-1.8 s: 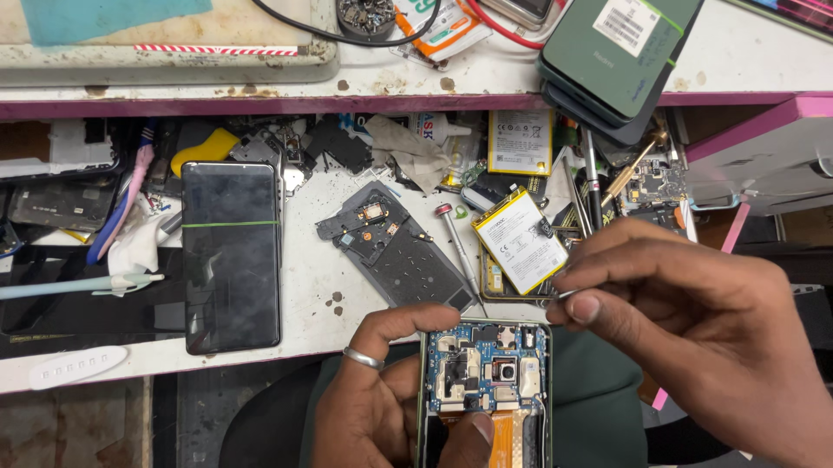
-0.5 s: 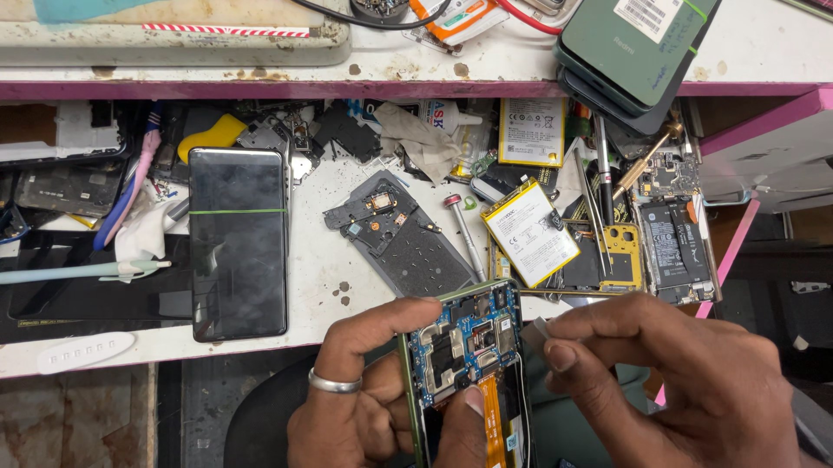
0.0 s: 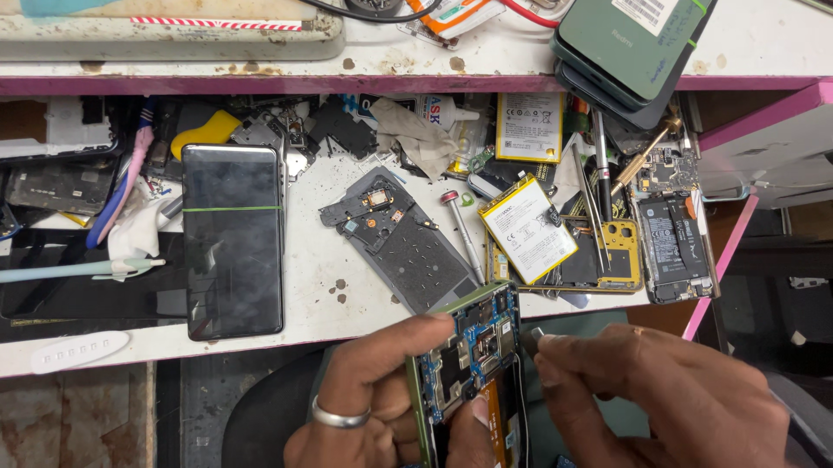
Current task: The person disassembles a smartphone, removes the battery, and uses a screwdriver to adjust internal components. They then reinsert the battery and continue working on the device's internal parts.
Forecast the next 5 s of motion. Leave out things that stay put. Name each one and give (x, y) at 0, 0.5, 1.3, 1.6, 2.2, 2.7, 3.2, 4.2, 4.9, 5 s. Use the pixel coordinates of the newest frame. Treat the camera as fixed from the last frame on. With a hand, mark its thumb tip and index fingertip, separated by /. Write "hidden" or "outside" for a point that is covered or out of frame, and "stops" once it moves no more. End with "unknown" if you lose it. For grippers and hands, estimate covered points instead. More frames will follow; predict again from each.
thin metal pry blade: (532, 338) (519, 331) (517, 329) (522, 322) (521, 318) (524, 316) (515, 320) (527, 313) (561, 279) (553, 275)
left hand: (451, 395)/(418, 330) (467, 381)/(413, 311) (471, 393)/(423, 332) (464, 379)/(406, 320) (455, 374)/(395, 307) (457, 378)/(403, 307) (453, 406)/(418, 352) (464, 371)/(403, 304) (461, 367)/(414, 284) (465, 369)/(414, 286)
right hand: (549, 350)/(567, 350) (544, 349)/(555, 335) (526, 340)/(544, 329) (547, 335)/(538, 319) (549, 330)/(536, 307) (549, 329)/(548, 306) (532, 330)/(543, 310) (554, 312)/(539, 291) (587, 275)/(573, 242) (576, 268)/(558, 243)

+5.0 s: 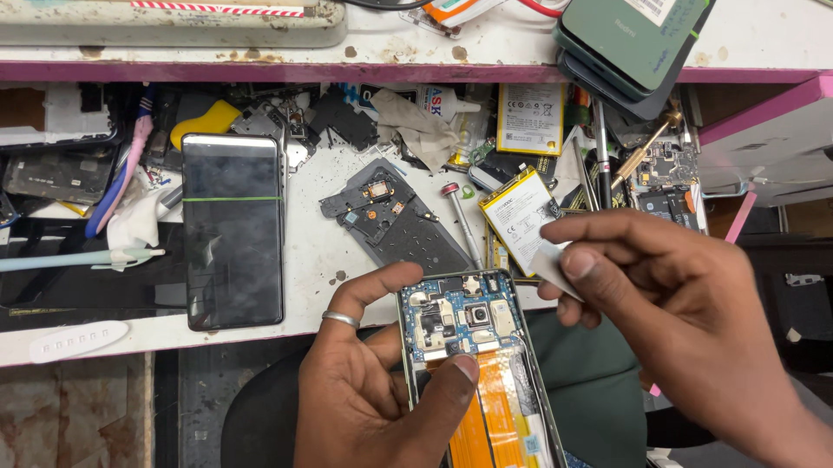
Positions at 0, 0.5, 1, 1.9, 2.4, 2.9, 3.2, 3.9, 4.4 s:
opened green smartphone: (482, 377) (468, 367) (473, 370) (499, 377) (507, 385) (517, 394) (515, 396) (506, 384) (476, 374)
thin metal pry blade: (553, 266) (565, 298) (575, 372) (621, 336) (579, 247) (564, 241) (553, 242) (544, 249) hidden
left hand: (465, 359)/(415, 277) (454, 348)/(392, 258) (461, 358)/(403, 269) (481, 381)/(431, 299) (494, 389)/(439, 310) (492, 396)/(450, 311) (495, 393)/(452, 310) (491, 392)/(444, 307) (467, 366)/(429, 280)
right hand: (576, 259)/(559, 235) (582, 314)/(579, 297) (584, 370)/(593, 322) (631, 333)/(655, 298) (589, 245)/(604, 218) (571, 242)/(584, 213) (562, 243)/(572, 216) (549, 251)/(558, 226) (570, 308)/(572, 262)

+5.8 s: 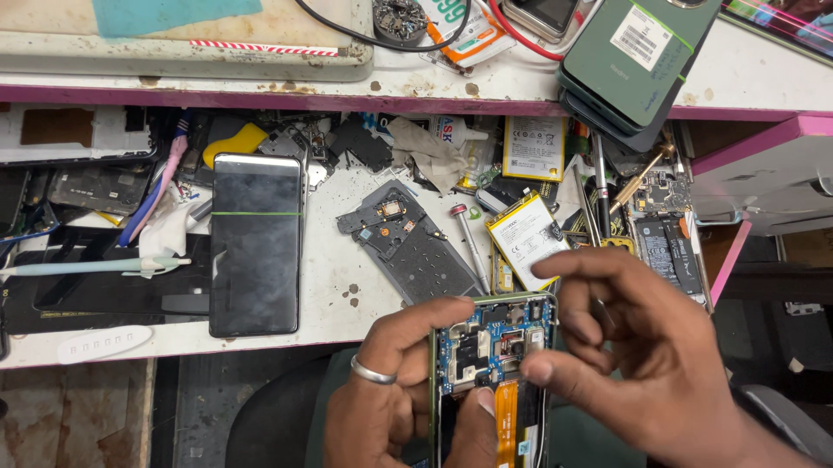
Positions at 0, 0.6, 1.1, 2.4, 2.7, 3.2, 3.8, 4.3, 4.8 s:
opened green smartphone: (492, 387) (503, 388) (512, 384) (529, 405) stops
thin metal pry blade: hidden hidden hidden (540, 320) (544, 325) (586, 281) (551, 286) (554, 284) (558, 289)
left hand: (483, 382)/(455, 304) (496, 387)/(472, 313) (498, 384)/(486, 304) (506, 407)/(510, 342) (510, 413)/(534, 346) (510, 405)/(490, 313) (483, 363)/(506, 346) (489, 372)/(515, 344) (492, 385)/(509, 345)
right hand: (533, 373)/(543, 275) (540, 346)/(536, 317) (549, 335)/(538, 324) (574, 322)/(558, 297) (562, 315)/(552, 310) (616, 286)/(601, 269) (558, 297)/(554, 286) (569, 296)/(564, 288) (574, 305)/(569, 288)

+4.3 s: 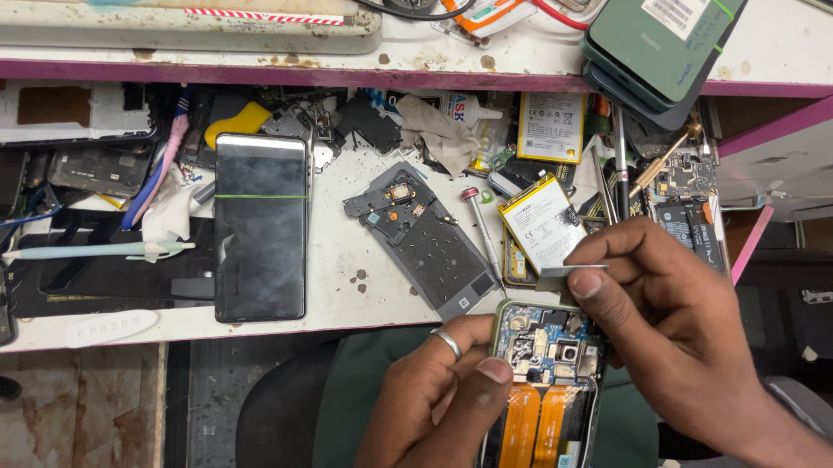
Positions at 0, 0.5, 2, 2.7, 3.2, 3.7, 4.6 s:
opened green smartphone: (544, 390) (544, 394) (466, 368) (459, 378) (463, 370) (454, 364) (453, 344)
thin metal pry blade: (570, 270) (575, 277) (643, 224) hidden hidden hidden (657, 264)
white battery with yellow edges: (544, 225) (544, 225) (544, 225) (548, 227) (548, 228) (558, 220) (476, 365)
left hand: (500, 363)/(528, 334) (503, 377)/(521, 335) (419, 312)/(424, 295) (420, 337)/(423, 317) (417, 326)/(427, 297) (425, 345)/(419, 296) (424, 347)/(424, 277)
right hand: (587, 284)/(581, 276) (592, 294)/(587, 276) (668, 230)/(662, 230) (583, 237)/(597, 193) (589, 214)/(584, 195) (602, 194)/(606, 195) (535, 354)/(525, 332)

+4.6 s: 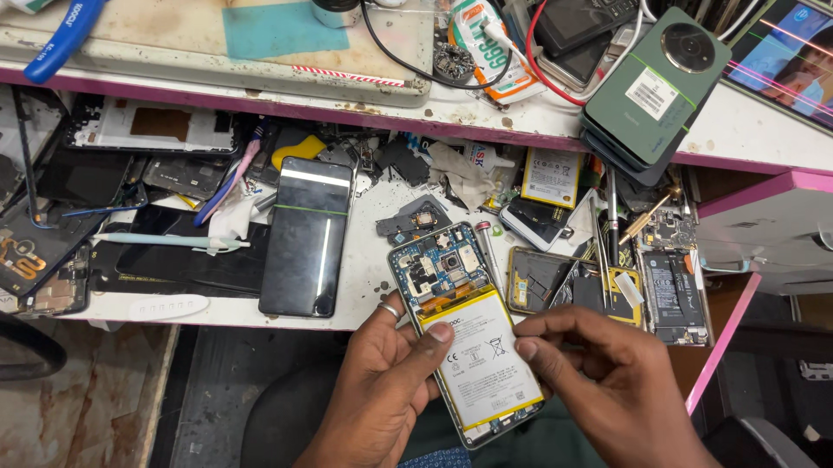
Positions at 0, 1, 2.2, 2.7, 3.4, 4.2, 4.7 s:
opened green smartphone: (466, 335) (461, 339) (483, 346) (501, 355) (498, 358) (491, 376) (440, 403)
white battery with yellow edges: (482, 360) (469, 357) (484, 366) (496, 383) (489, 383) (491, 394) (449, 423)
left hand: (444, 331)/(445, 283) (433, 313)/(447, 287) (485, 374)/(471, 302) (491, 393)/(491, 321) (486, 393)/(492, 328) (489, 397)/(481, 329) (450, 425)/(451, 352)
right hand: (531, 353)/(524, 337) (510, 406)/(510, 319) (543, 346)/(523, 279) (544, 334)/(524, 322) (541, 349)/(516, 319) (511, 334)/(487, 335) (463, 346)/(454, 366)

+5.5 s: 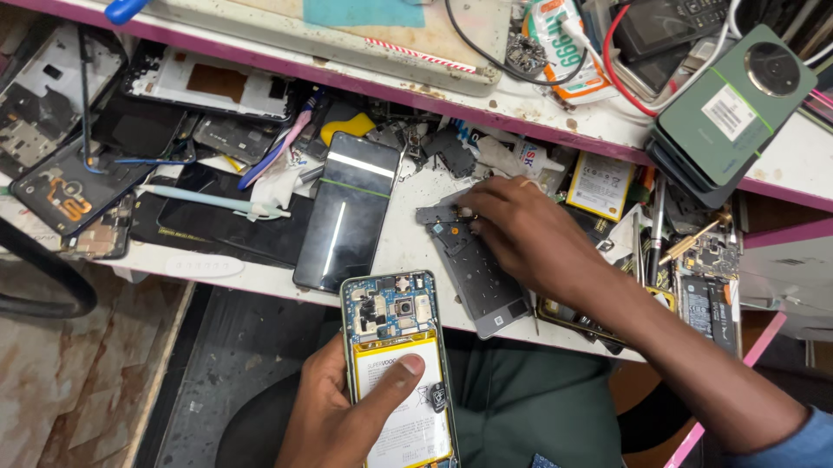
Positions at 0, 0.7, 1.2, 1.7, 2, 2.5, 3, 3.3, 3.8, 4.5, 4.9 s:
opened green smartphone: (400, 377) (393, 363) (390, 338) (421, 299) (452, 291) (468, 291) (470, 291) (473, 293) (495, 279) (506, 274) (507, 285)
white battery with yellow edges: (404, 403) (399, 390) (403, 353) (431, 314) (461, 305) (477, 307) (479, 305) (482, 310) (505, 295) (514, 292) (516, 293)
small black speaker cover: (445, 213) (473, 190) (489, 276) (484, 372) (495, 377) (505, 376) (502, 377) (504, 383) (529, 368) stops
left hand: (418, 362)/(418, 332) (405, 362)/(405, 316) (403, 349)/(394, 292) (432, 309)/(431, 268) (467, 298)/(471, 262) (484, 297)/(484, 265) (485, 298)/(484, 257) (487, 303)/(482, 265) (519, 364)/(511, 301) (530, 374)/(528, 296) (523, 356)/(529, 302)
right hand: (485, 233)/(465, 206) (502, 209)/(493, 189) (496, 300)/(460, 224) (515, 358)/(517, 340) (524, 364)/(532, 349) (527, 368)/(534, 342) (524, 373)/(542, 354) (503, 376)/(552, 343) (531, 358)/(521, 356) (568, 350)/(546, 370) (571, 347)/(548, 367)

